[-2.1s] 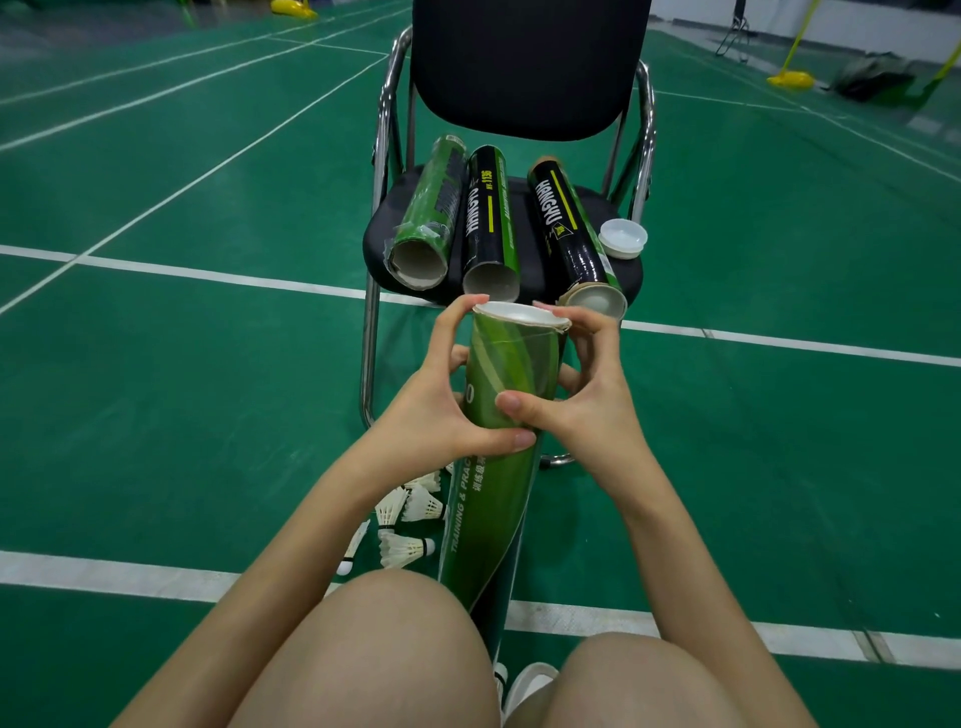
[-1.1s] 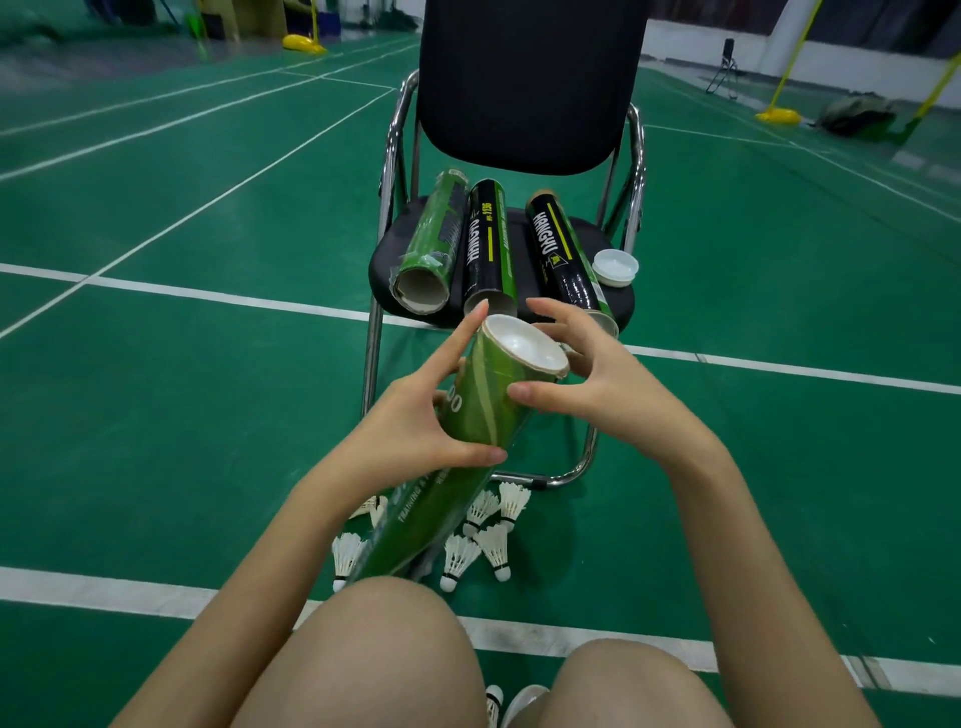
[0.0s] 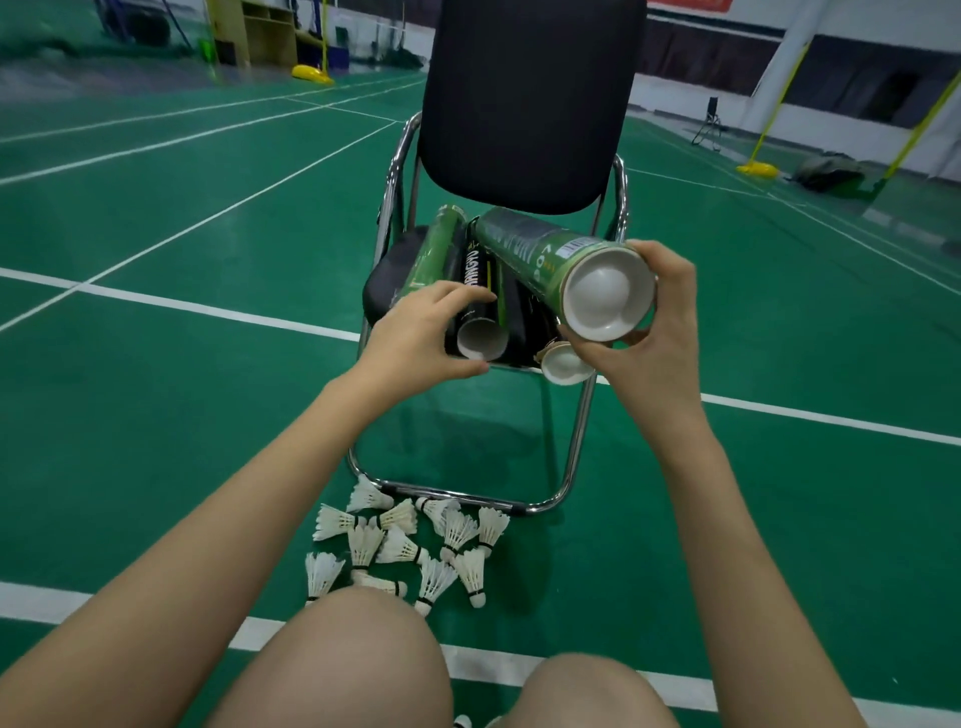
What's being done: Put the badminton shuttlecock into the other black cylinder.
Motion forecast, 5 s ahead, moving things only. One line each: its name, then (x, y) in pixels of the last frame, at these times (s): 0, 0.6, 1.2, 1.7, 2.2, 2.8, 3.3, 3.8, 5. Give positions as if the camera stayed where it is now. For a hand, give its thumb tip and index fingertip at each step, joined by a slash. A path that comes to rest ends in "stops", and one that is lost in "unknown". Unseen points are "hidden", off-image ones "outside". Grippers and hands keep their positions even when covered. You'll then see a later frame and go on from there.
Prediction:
green shuttlecock tube with white cap: (553, 267) (530, 284) (516, 303) stops
open black shuttlecock tube: (482, 293) (479, 284) (476, 282) (477, 283) (477, 283) (471, 280) (475, 261) (474, 193) (448, 324)
capped black shuttlecock tube: (559, 348) (559, 348) (556, 288) (554, 299) (555, 298) (553, 297) (550, 270) stops
left hand: (488, 362)/(493, 290) (470, 361)/(482, 299) (458, 370)/(472, 303) (459, 371)/(482, 307) (459, 369)/(480, 310) (460, 346)/(463, 283) (468, 324)/(454, 232) (484, 275)/(461, 98) (530, 349)/(540, 252)
right hand: (562, 328)/(629, 247) (530, 341)/(572, 290) (522, 384)/(537, 323) (522, 376)/(573, 318) (525, 365)/(592, 326) (528, 375)/(585, 320) (512, 337)/(561, 258) (496, 258)/(539, 173) (518, 351)/(556, 276)

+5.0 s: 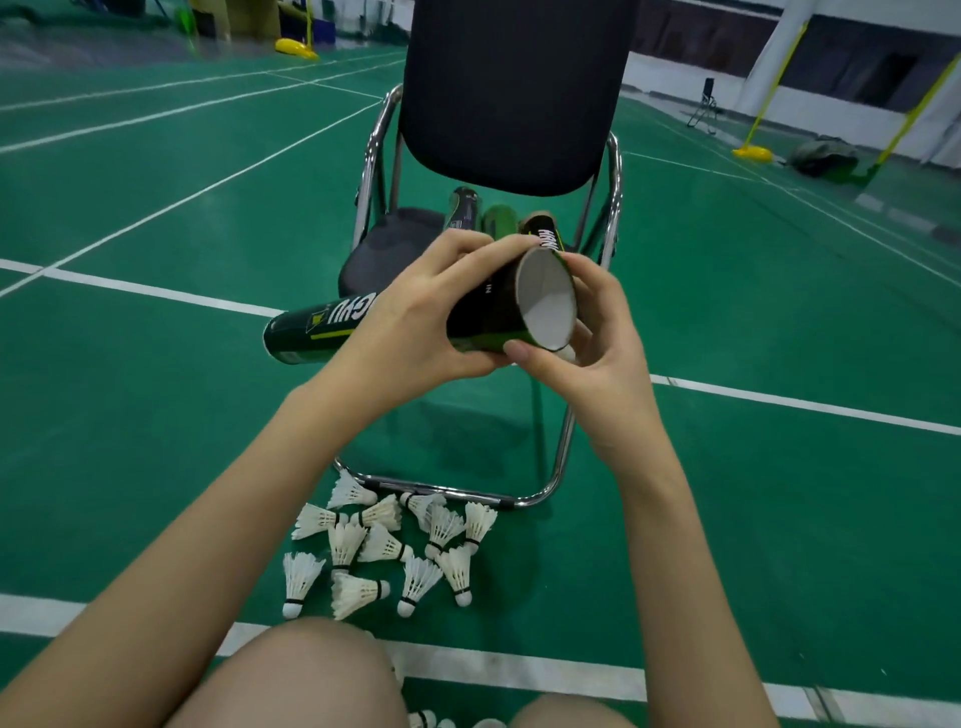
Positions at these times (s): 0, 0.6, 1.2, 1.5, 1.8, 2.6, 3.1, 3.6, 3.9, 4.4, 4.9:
open black shuttlecock tube: (420, 318) (387, 429) (346, 515) (343, 536) (334, 559) (327, 570) (332, 580) stops
white shuttlecock: (456, 572) (456, 572) (456, 572) (456, 572) (462, 574) (483, 548) hidden hidden hidden hidden hidden
white shuttlecock: (478, 524) (478, 524) (478, 524) (478, 524) (478, 524) (478, 524) (478, 524) (478, 524) (478, 524) (478, 524) (513, 561)
left hand: (514, 346)/(527, 235) (452, 453)/(468, 366) (409, 534)/(425, 470) (403, 555)/(422, 494) (394, 579)/(417, 518) (396, 597)/(417, 532) (402, 609)/(426, 541) (402, 614)/(426, 546) (399, 618)/(426, 553) (402, 612)/(425, 543) (404, 612)/(425, 545)
right hand: (501, 349)/(544, 263) (486, 438)/(504, 376) (470, 539)/(473, 514) (462, 561)/(462, 537) (460, 571)/(461, 549) (496, 546)/(503, 547) (425, 592)/(447, 571) (427, 596)/(430, 579) (426, 605)/(427, 579) (490, 573)/(488, 564) (517, 569)/(531, 555)

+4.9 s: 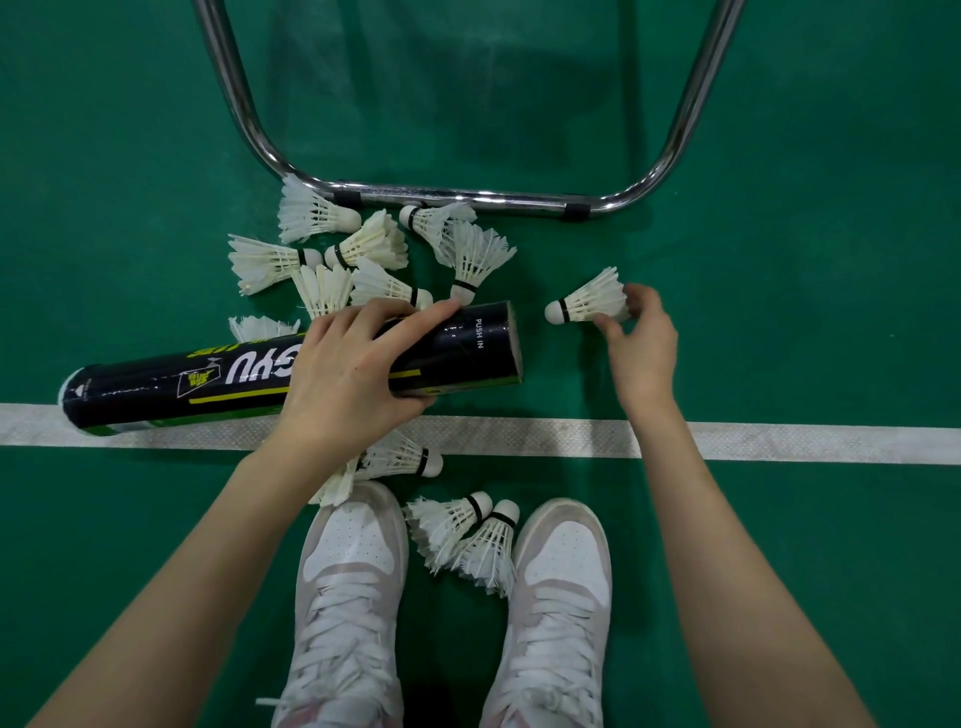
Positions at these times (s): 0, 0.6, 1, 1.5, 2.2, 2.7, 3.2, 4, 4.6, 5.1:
open black shuttlecock tube: (294, 371) (295, 369) (303, 366) (302, 368) (301, 373) (298, 377) (276, 369) (262, 364) (260, 363) (271, 366)
white shuttlecock: (589, 300) (594, 305) (541, 322) (527, 337) hidden hidden hidden hidden hidden hidden
white shuttlecock: (476, 260) (476, 260) (476, 260) (476, 260) (476, 260) (476, 260) (476, 260) (480, 261) (512, 252) (521, 293)
left hand: (426, 392)/(443, 293) (427, 394)/(447, 290) (433, 390)/(451, 287) (432, 393)/(452, 288) (432, 396)/(452, 300) (429, 398)/(449, 304) (415, 385)/(428, 289) (399, 368)/(405, 275) (398, 367)/(405, 274) (407, 373)/(415, 277)
right hand: (598, 312)/(619, 289) (613, 311)/(626, 304) (541, 337)/(550, 319) (479, 368)/(515, 330) (474, 379)/(480, 349) (473, 384)/(474, 332) (485, 354)/(490, 325) (480, 284)/(496, 256) (527, 263)/(534, 259) (529, 306)/(542, 296)

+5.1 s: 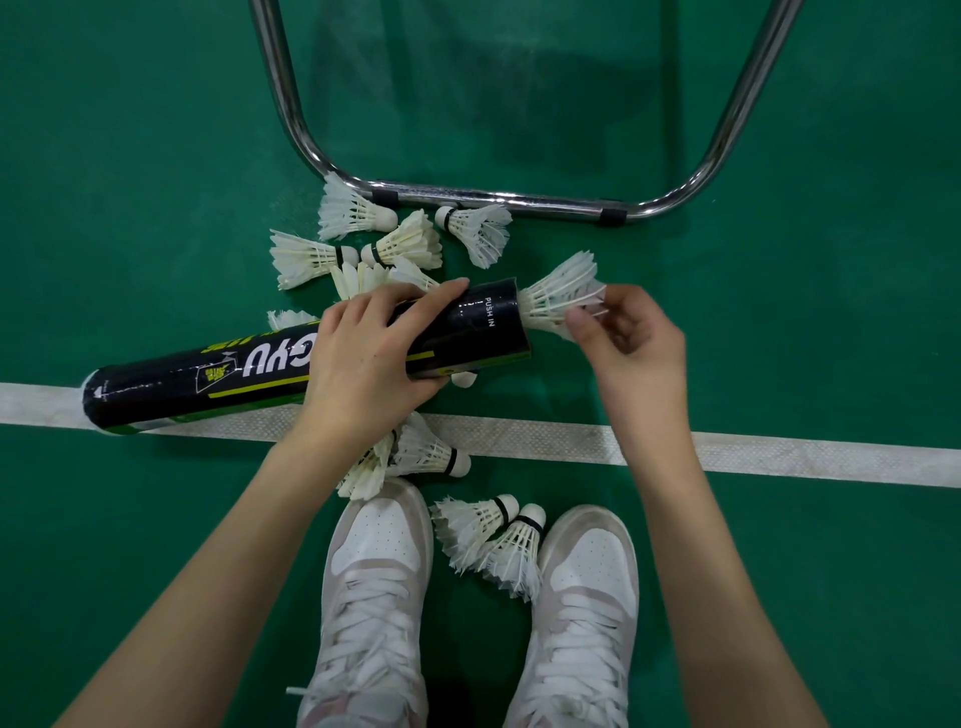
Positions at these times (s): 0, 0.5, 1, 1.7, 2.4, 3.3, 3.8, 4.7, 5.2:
open black shuttlecock tube: (308, 359) (320, 360) (322, 370) (326, 378) (299, 389) (298, 387) (312, 385) stops
white shuttlecock: (560, 296) (547, 322) hidden hidden hidden hidden hidden hidden hidden
white shuttlecock: (464, 378) (464, 378) (464, 378) (464, 378) (464, 378) (568, 330) (545, 354) hidden hidden
left hand: (438, 371)/(451, 276) (448, 380)/(463, 280) (474, 403)/(473, 291) (455, 404)/(435, 319) (424, 417)/(401, 333) (427, 411)/(402, 328) (441, 408)/(416, 324) (444, 417)/(423, 333) (443, 425)/(426, 341)
right hand: (565, 308)/(580, 299) (494, 341)/(524, 322) (486, 368)/(483, 330) (493, 381)/(474, 351) (540, 342)/(529, 326) (591, 338)/(592, 335) (541, 368)/(542, 366) (459, 437)/(469, 372) (468, 462)/(458, 398)

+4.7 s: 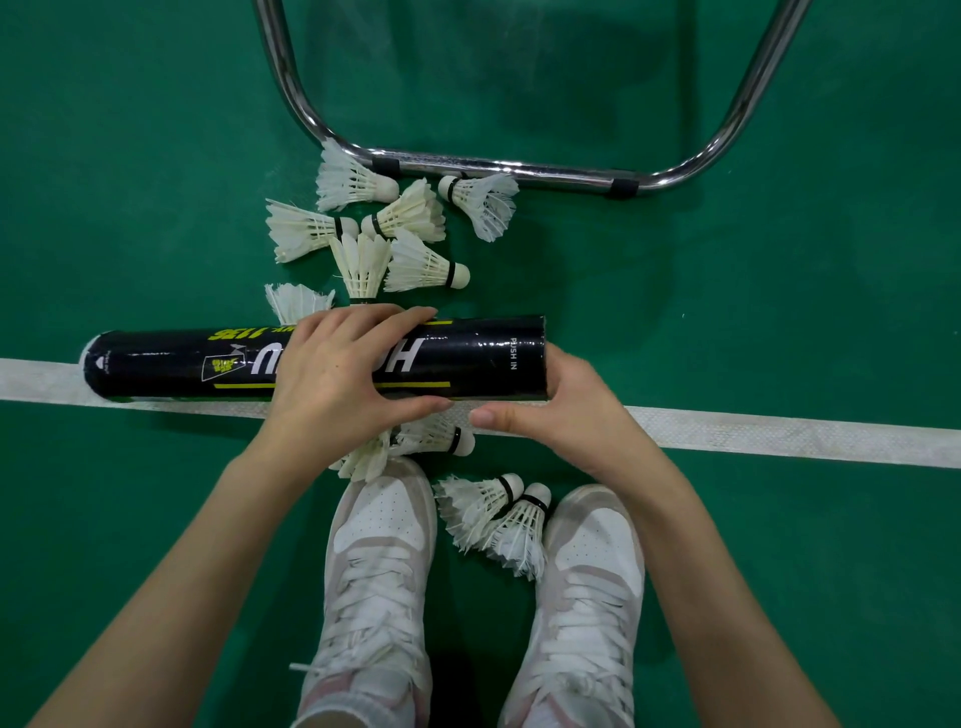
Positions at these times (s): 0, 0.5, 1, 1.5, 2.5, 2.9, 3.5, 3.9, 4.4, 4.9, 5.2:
open black shuttlecock tube: (315, 360) (317, 361) (300, 363) (298, 367) (303, 362) (303, 362) (306, 362) (314, 359) (321, 361) (334, 362) (342, 363)
white shuttlecock: (476, 506) (476, 506) (476, 506) (473, 506) (537, 389) (548, 399) (594, 337) (556, 352) hidden hidden hidden
left hand: (449, 394)/(426, 307) (448, 402)/(429, 316) (431, 407)/(416, 318) (431, 408)/(411, 318) (436, 393)/(413, 306) (435, 393)/(412, 306) (441, 391)/(417, 304) (448, 393)/(425, 306) (451, 399)/(430, 312) (460, 411)/(444, 321) (466, 411)/(449, 321)
right hand: (465, 414)/(475, 347) (474, 440)/(464, 374) (515, 438)/(534, 402) (500, 496)/(489, 457) (559, 406)/(596, 352) (550, 404)/(554, 381) (605, 337)/(611, 363) (512, 382)/(526, 358) (507, 391)/(508, 344) (513, 416)/(493, 366) (514, 419)/(495, 363)

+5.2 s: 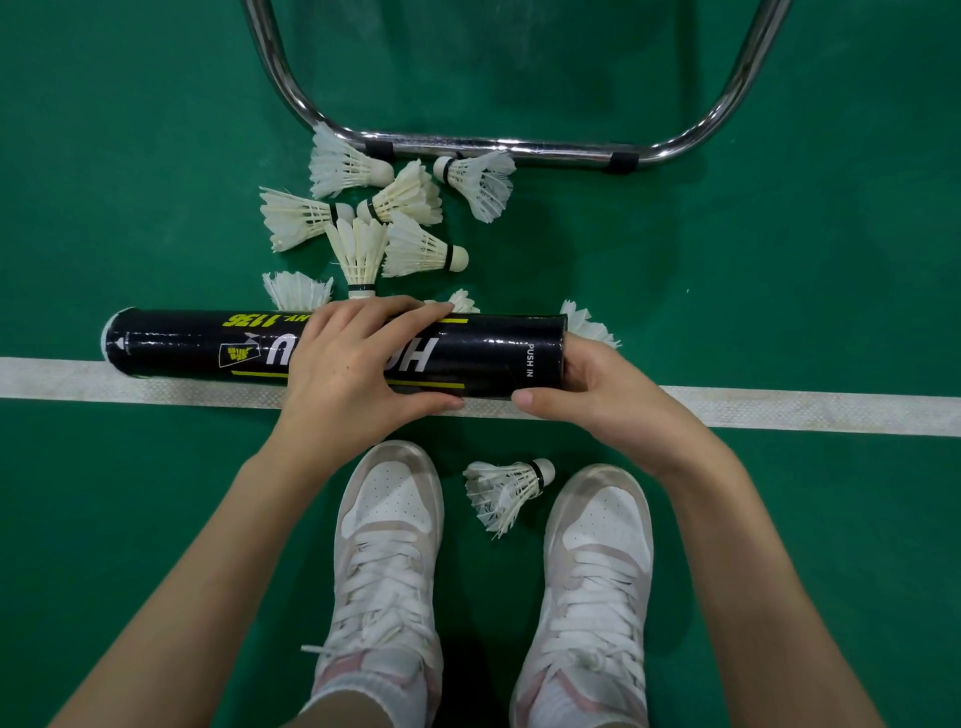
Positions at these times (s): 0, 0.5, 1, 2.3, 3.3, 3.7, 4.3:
white shuttlecock: (587, 324) (587, 324) (571, 336) (550, 338) hidden hidden hidden
left hand: (463, 395)/(443, 304) (459, 383)/(435, 296) (451, 378)/(424, 291) (450, 380)/(426, 293) (452, 393)/(430, 306) stops
right hand: (512, 400)/(491, 344) (605, 347)/(597, 317) (570, 347)/(575, 336) (499, 371)/(528, 336) (502, 389)/(480, 352) (513, 397)/(496, 355) (534, 483)/(521, 439)

